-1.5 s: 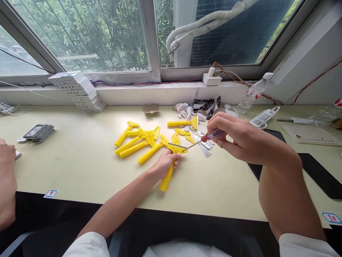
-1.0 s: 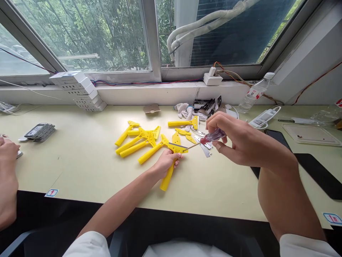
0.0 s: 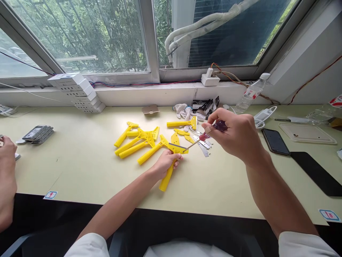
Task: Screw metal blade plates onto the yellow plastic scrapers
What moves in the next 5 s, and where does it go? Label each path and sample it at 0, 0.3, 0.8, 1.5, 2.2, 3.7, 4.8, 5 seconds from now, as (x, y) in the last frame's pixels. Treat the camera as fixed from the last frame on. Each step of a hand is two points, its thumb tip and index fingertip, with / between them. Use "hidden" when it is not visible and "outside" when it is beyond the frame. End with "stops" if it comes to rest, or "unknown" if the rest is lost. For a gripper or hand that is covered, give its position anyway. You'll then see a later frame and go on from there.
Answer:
yellow scraper with fitted blade: (170, 168) (172, 168) (176, 168) (178, 175) (177, 170) (179, 172) (181, 167) (182, 164)
left hand: (183, 157)/(181, 155) (184, 157)/(183, 155) (185, 155)/(185, 155) (192, 166)/(189, 164) (189, 164)/(190, 162) (191, 167)/(192, 167) (187, 172)/(187, 152) (184, 169)/(190, 156)
right hand: (204, 125)/(210, 128) (189, 132)/(198, 129) (218, 135)/(226, 142) (214, 146)/(213, 147) (208, 141)/(209, 144) (191, 162)/(193, 158) (190, 158)/(194, 159) (192, 154)/(192, 160)

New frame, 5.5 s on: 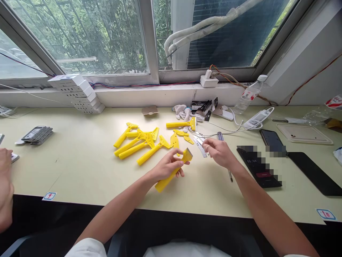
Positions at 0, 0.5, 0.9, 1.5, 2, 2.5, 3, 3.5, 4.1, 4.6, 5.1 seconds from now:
red and purple handled screwdriver: (224, 151) (224, 151) (224, 151) (224, 151) (224, 151) (224, 151) (224, 150) (225, 142) (222, 144) (222, 145) (196, 139)
right hand: (203, 146)/(202, 149) (209, 155)/(210, 157) (202, 153)/(201, 155) (191, 159)/(192, 158) (191, 158)/(193, 157) (191, 154)/(194, 154) (221, 141)/(223, 141) (235, 130)/(238, 132) (230, 136)/(236, 137) (229, 139)/(236, 137) (202, 141)/(199, 120)

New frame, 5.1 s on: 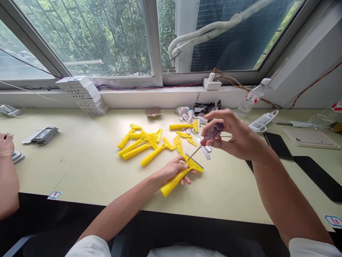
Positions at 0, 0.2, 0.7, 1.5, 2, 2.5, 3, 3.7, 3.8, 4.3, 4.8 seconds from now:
red and purple handled screwdriver: (204, 141) (203, 142) (210, 144) (209, 141) (209, 145) stops
right hand: (208, 143)/(205, 122) (206, 144)/(202, 135) (211, 138)/(214, 138) (211, 137)/(213, 135) (225, 143)/(219, 148) (221, 147)/(212, 145) (227, 144)/(217, 150) (211, 141)/(213, 138) (215, 145)/(211, 141) (213, 144)/(216, 138) (213, 143)/(216, 136)

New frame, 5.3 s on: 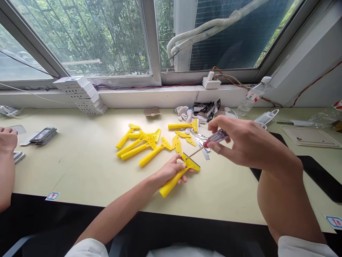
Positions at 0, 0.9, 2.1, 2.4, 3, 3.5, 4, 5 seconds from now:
red and purple handled screwdriver: hidden hidden hidden hidden (213, 142) (208, 137) (233, 143) (230, 149)
yellow scraper with fitted blade: (178, 175) (179, 175) (179, 175) (179, 176) (179, 175) (179, 175) (176, 165) (181, 125)
left hand: (189, 166)/(185, 161) (190, 166)/(185, 161) (189, 166)/(185, 161) (188, 166)/(184, 161) (189, 166)/(185, 161) (189, 167)/(186, 161) (182, 160)/(184, 150) (180, 121)/(181, 118)
right hand: (211, 142)/(212, 135) (208, 139)/(212, 135) (211, 137)/(215, 134) (215, 142)/(213, 141) (209, 134)/(209, 129) (194, 140)/(198, 136) (223, 139)/(224, 146) (221, 148)/(224, 152)

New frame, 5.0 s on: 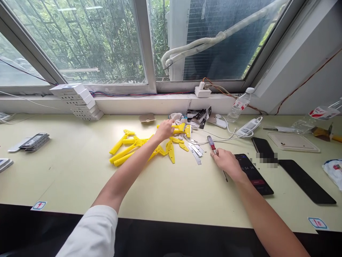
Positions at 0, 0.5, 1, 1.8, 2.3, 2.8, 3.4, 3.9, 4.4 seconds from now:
red and purple handled screwdriver: (216, 154) (204, 151) stops
yellow plastic scraper body: (156, 151) (153, 151) (156, 157) (165, 177) (169, 176) (168, 177) (166, 180) stops
metal blade plate: hidden hidden hidden (205, 143) (180, 156) (178, 159) (177, 161) stops
left hand: (173, 128)/(175, 125) (152, 156)/(155, 153) (164, 156)/(163, 147) (177, 165)/(179, 165) (179, 161)/(179, 161) (177, 158)/(175, 159) (179, 161)/(176, 163) (181, 170)/(182, 164) (182, 163)/(180, 167)
right hand: (213, 153)/(216, 157) (215, 152)/(218, 157) (202, 154)/(204, 156) (205, 149)/(206, 151) (186, 162)/(189, 164) (183, 163)/(188, 167) (182, 168)/(187, 170) (184, 169)/(187, 172) (184, 172)/(187, 174)

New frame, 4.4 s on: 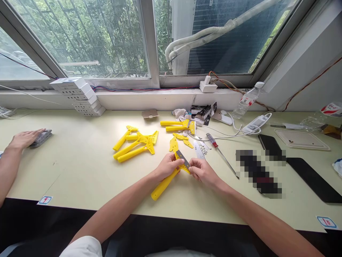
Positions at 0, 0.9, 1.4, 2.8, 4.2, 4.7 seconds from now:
yellow plastic clamp plate: (188, 143) (188, 143) (188, 143) (196, 166) (194, 162) (187, 164)
left hand: (187, 160)/(185, 163) (186, 163)/(185, 163) (185, 164)/(186, 160) (184, 163)/(183, 160) (187, 170)/(192, 163) (191, 167)/(190, 167)
right hand: (189, 169)/(192, 171) (213, 153)/(211, 152) (208, 154)/(206, 152) (193, 169)/(188, 167) (195, 161)/(194, 157) (189, 165)/(191, 163)

